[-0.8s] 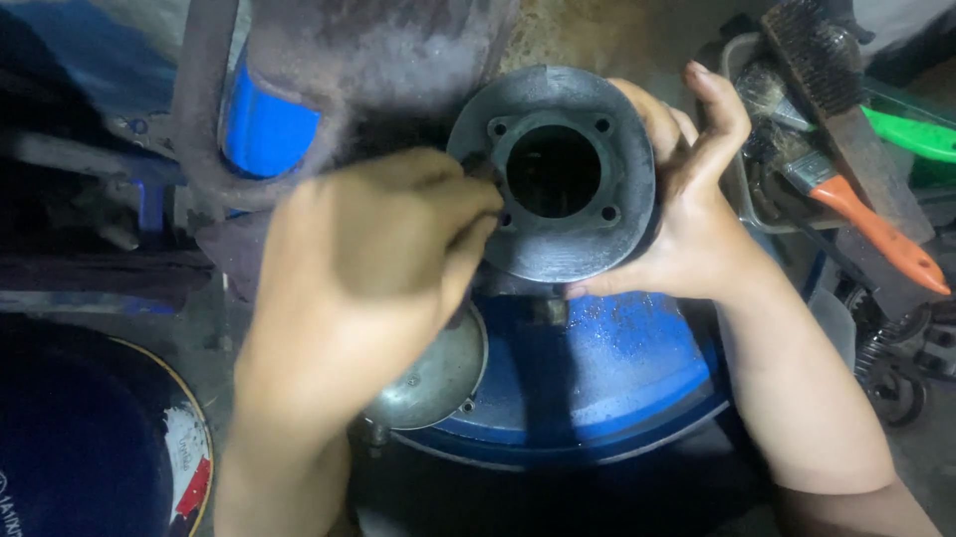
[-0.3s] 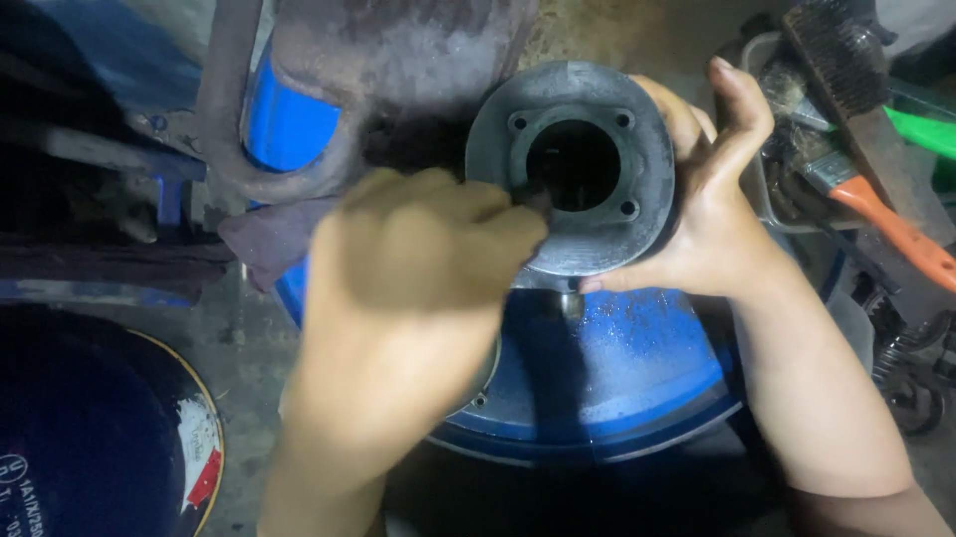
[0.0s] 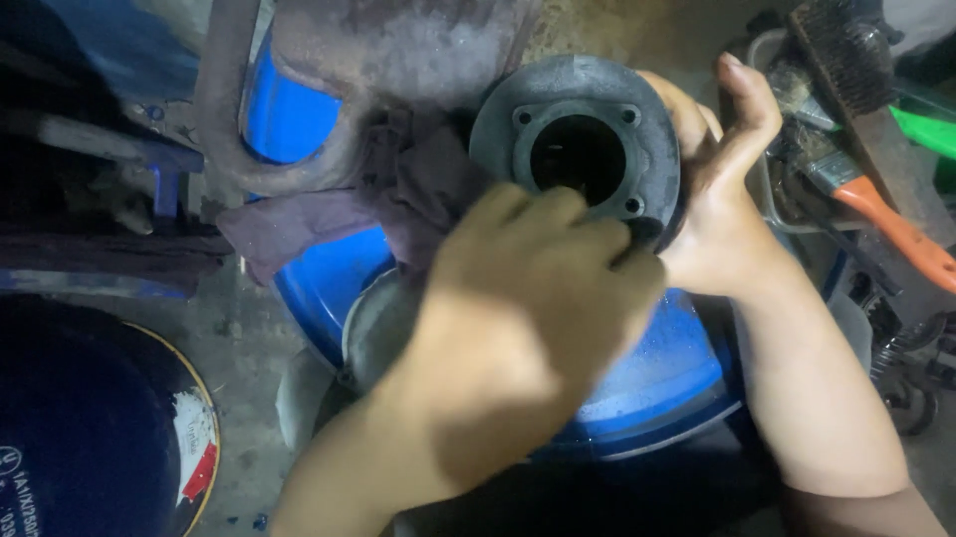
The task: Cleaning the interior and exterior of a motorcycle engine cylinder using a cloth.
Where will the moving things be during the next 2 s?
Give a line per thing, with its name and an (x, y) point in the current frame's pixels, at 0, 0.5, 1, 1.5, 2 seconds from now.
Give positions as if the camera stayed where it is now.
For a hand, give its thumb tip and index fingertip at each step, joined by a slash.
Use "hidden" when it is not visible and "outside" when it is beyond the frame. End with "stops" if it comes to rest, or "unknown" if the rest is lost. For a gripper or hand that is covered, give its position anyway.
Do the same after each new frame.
dark purple cloth: (411, 201) (383, 194) (424, 200) (423, 203) (573, 276)
left hand: (638, 270)/(612, 302) (571, 262)/(573, 269) (621, 286)/(616, 318) (598, 281)/(598, 289) (490, 241)/(473, 188)
right hand: (587, 236)/(722, 80) (584, 286)/(726, 77) (592, 235)/(729, 66) (612, 296)/(649, 173) (761, 313)/(760, 294)

